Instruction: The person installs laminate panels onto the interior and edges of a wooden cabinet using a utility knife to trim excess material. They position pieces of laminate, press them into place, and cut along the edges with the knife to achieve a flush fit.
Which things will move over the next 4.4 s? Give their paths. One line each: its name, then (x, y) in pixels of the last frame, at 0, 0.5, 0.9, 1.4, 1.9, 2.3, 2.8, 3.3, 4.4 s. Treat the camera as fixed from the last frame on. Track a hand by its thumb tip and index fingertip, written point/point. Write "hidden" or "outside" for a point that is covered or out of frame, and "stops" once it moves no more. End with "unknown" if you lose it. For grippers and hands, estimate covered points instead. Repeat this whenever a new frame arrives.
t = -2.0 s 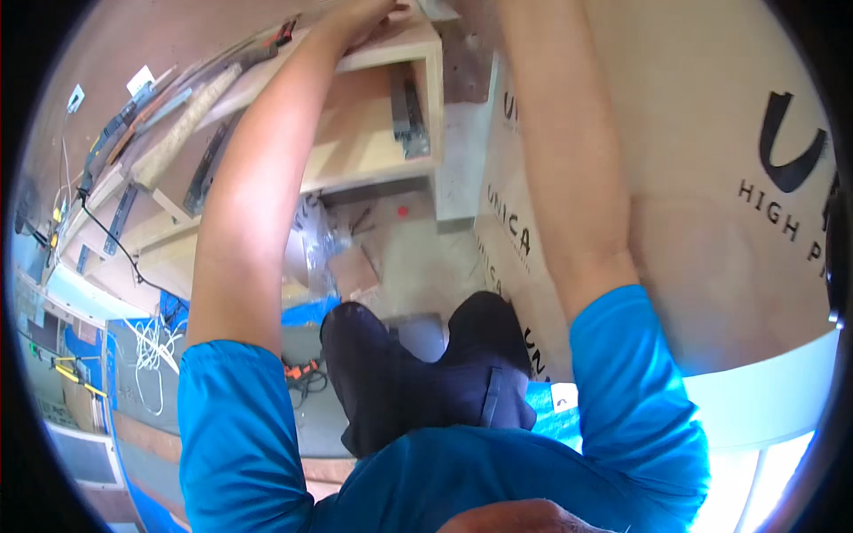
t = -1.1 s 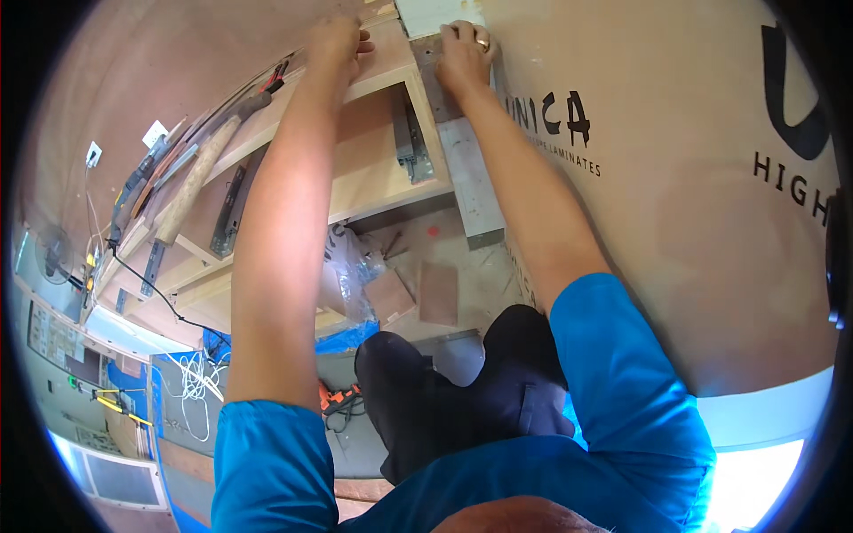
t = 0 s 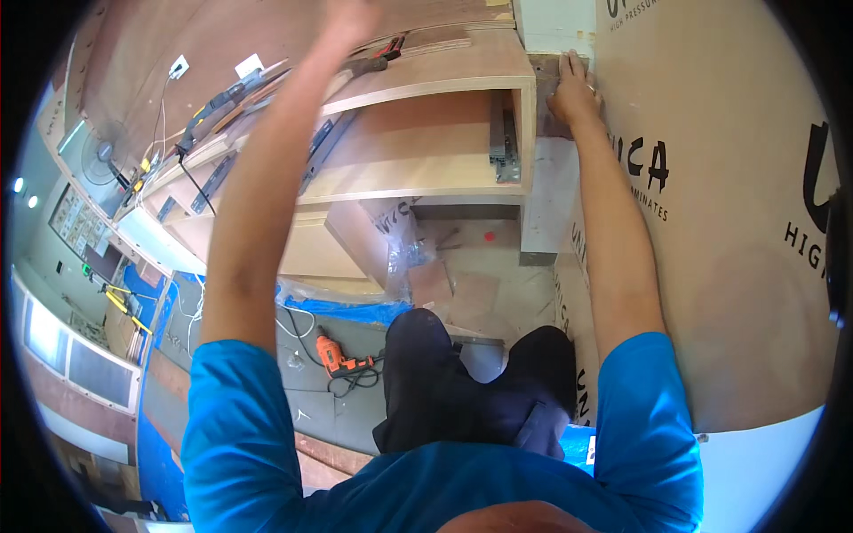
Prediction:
red and black utility knife: (391, 51) (391, 51) (404, 37) (400, 40) (491, 63) (602, 116) (606, 109) (608, 138) (572, 125)
left hand: (374, 6)/outside (347, 58)/(326, 56) (400, 53)/(391, 54) (392, 55)/(392, 54) (449, 44)/(443, 35) (606, 151)/(591, 100) (603, 114)/(603, 115) (560, 95)/(552, 113) (491, 80)/(484, 79)
right hand: (558, 95)/(564, 54) (548, 48)/(545, 38) (482, 100)/(485, 68) (477, 102)/(480, 70) (492, 69)/(505, 48) (601, 76)/(588, 86) (599, 85)/(592, 99) (595, 88)/(591, 103) (566, 87)/(564, 100)

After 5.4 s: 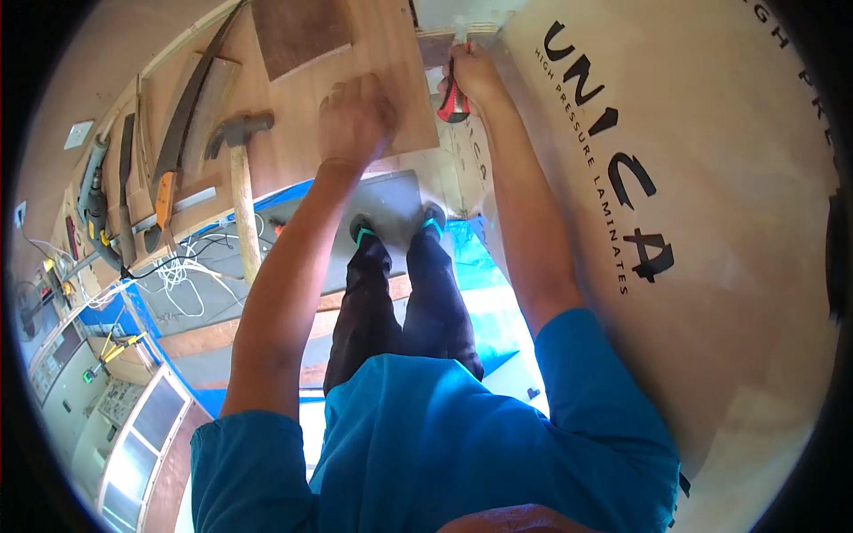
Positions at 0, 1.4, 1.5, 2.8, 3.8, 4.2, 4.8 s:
red and black utility knife: (456, 85) (459, 70) stops
left hand: (382, 97)/(375, 93) (457, 115)/(449, 79) (457, 117)/(449, 80) (458, 127)/(451, 92) stops
right hand: (450, 48)/(447, 54) (458, 57)/(445, 64) stops

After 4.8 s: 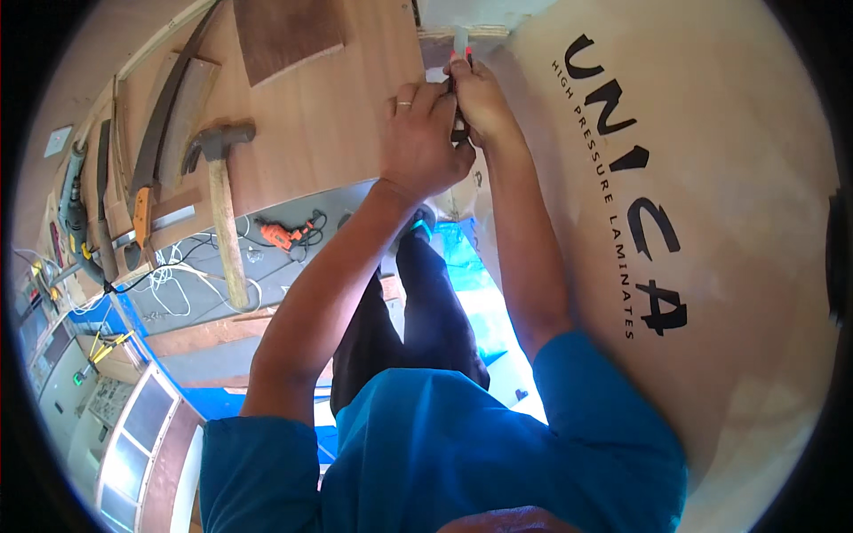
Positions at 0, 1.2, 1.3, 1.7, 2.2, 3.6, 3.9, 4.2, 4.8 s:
left hand: (460, 140)/(458, 102) (459, 140)/(456, 108) (458, 140)/(454, 111) (457, 138)/(456, 111) (458, 138)/(456, 105) (460, 141)/(452, 117) (459, 133)/(451, 119) (460, 134)/(450, 120) (462, 141)/(458, 116)

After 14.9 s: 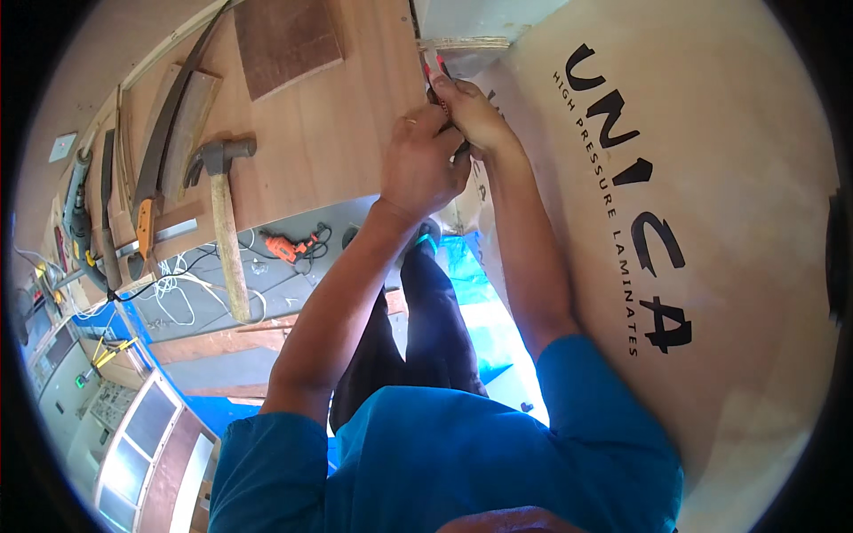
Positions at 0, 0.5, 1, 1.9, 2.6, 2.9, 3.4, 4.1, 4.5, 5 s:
red and black utility knife: (439, 91) (438, 88) (463, 92) (449, 89) stops
right hand: (436, 75)/(428, 103) (431, 74)/(424, 105) (454, 78)/(445, 103) stops

